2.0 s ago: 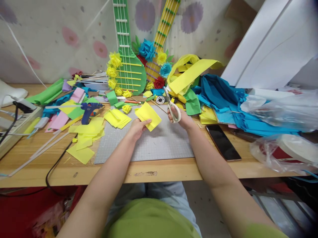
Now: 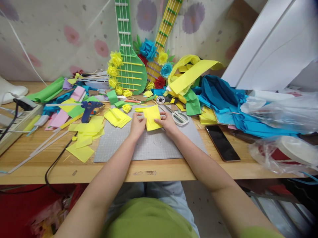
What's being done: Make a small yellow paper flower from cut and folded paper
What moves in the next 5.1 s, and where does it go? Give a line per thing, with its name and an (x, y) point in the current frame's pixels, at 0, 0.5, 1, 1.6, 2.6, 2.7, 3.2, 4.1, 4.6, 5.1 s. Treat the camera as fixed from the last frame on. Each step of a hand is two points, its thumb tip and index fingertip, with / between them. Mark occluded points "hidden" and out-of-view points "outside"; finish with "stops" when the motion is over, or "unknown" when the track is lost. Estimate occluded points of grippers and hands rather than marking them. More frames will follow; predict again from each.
thin yellow paper piece: hidden hidden hidden hidden (100, 117) (97, 127) (94, 125) stops
left hand: (146, 119)/(143, 115) (152, 118)/(148, 117) (152, 118)/(150, 118) (152, 121)/(153, 120) (101, 119)/(98, 114) (104, 121)/(97, 115) (147, 118)/(148, 115) (147, 120)/(145, 117) (155, 126)/(149, 117) (144, 118)/(143, 121)
right hand: (153, 119)/(159, 114) (153, 119)/(158, 114) (152, 120)/(157, 115) (163, 111)/(162, 109) (164, 112)/(170, 108) (163, 112)/(169, 109) (156, 112)/(160, 108) (154, 116)/(153, 111) (152, 113)/(150, 112) (153, 112)/(150, 112)

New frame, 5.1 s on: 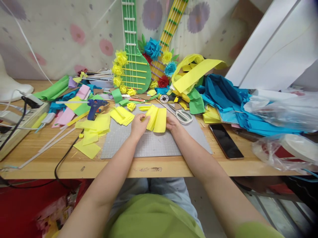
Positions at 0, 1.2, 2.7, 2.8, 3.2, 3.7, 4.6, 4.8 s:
folded yellow paper: (157, 119) (154, 120) (155, 121) (155, 120) (156, 116) (156, 117) (150, 121) (149, 120)
yellow paper rectangle: hidden hidden hidden hidden (118, 107) (118, 109) (120, 114) (120, 114)
left hand: (149, 116)/(147, 119) (151, 118)/(147, 116) (149, 122)/(152, 121) (150, 121)/(151, 120) (116, 105)/(113, 107) unknown
right hand: (158, 110)/(155, 110) (157, 113)/(161, 109) (156, 115)/(156, 110) (156, 114)/(156, 110) (162, 110)/(162, 107) (161, 113)/(161, 109) (154, 116)/(158, 111) (154, 115)/(159, 111)

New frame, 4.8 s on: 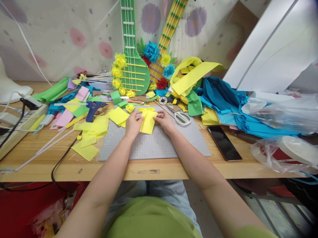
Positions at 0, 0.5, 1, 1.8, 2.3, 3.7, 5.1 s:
folded yellow paper: (148, 122) (148, 121) (148, 121) (152, 122) (152, 126) (154, 129) (145, 118)
left hand: (144, 117)/(141, 113) (145, 117)/(142, 113) (143, 117)/(139, 113) (144, 118)/(141, 118) (144, 119)/(143, 117) (149, 122)/(145, 118) (140, 116)/(139, 115)
right hand: (152, 117)/(158, 113) (151, 116)/(156, 112) (153, 116)/(158, 113) (157, 111)/(160, 111) (153, 120)/(156, 114) (154, 121)/(155, 118) (148, 123)/(154, 116)

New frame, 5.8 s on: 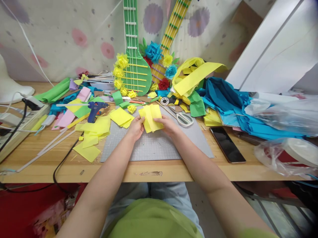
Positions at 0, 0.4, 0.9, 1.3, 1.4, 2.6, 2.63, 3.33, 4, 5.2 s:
left hand: (146, 117)/(148, 113) (147, 118)/(149, 115) (145, 117)/(148, 114) (148, 118)/(147, 116) (148, 118)/(147, 116) (148, 120)/(149, 117) (148, 119)/(149, 117) (148, 119)/(148, 116) (150, 120)/(150, 117) (151, 121)/(150, 119)
right hand: (153, 119)/(152, 117) (155, 119)/(156, 117) (155, 119)/(158, 119) (155, 120)/(158, 120) (155, 120)/(158, 120) (154, 119)/(159, 118) (154, 120)/(159, 118) (154, 119)/(161, 115) stops

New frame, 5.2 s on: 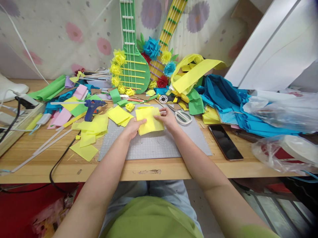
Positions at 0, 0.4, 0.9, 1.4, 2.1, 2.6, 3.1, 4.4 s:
white-handled scissors: (179, 116) (179, 116) (175, 114) (162, 114) (157, 119) (155, 120) stops
folded yellow paper: (150, 120) (147, 118) (136, 111) (129, 109) (129, 110) (136, 111) (136, 111) (139, 112)
left hand: (149, 120)/(148, 117) (145, 118)/(144, 116) (135, 112)/(132, 107) (128, 110)/(121, 105) (129, 113)/(125, 107) (135, 114)/(132, 108) (135, 114)/(132, 109) (137, 114)/(135, 109)
right hand: (154, 117)/(160, 112) (163, 111)/(168, 108) (181, 121)/(182, 117) (162, 124)/(163, 121) (162, 124)/(160, 131) (158, 125)/(158, 130) stops

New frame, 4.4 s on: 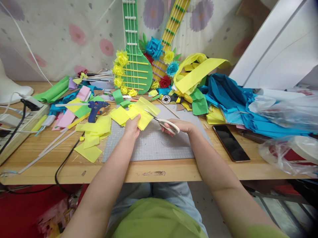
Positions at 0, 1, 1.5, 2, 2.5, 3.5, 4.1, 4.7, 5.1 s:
folded yellow paper: (143, 112) (143, 117) (143, 118) (144, 117) (144, 118) (148, 120) (148, 119) (149, 121) (149, 121)
left hand: (141, 115)/(138, 110) (144, 116)/(142, 112) (144, 116)/(142, 112) (145, 116)/(143, 111) (146, 117)/(144, 112) (150, 118)/(148, 114) (148, 118)/(147, 113) (151, 120)/(150, 116) (150, 120)/(150, 116)

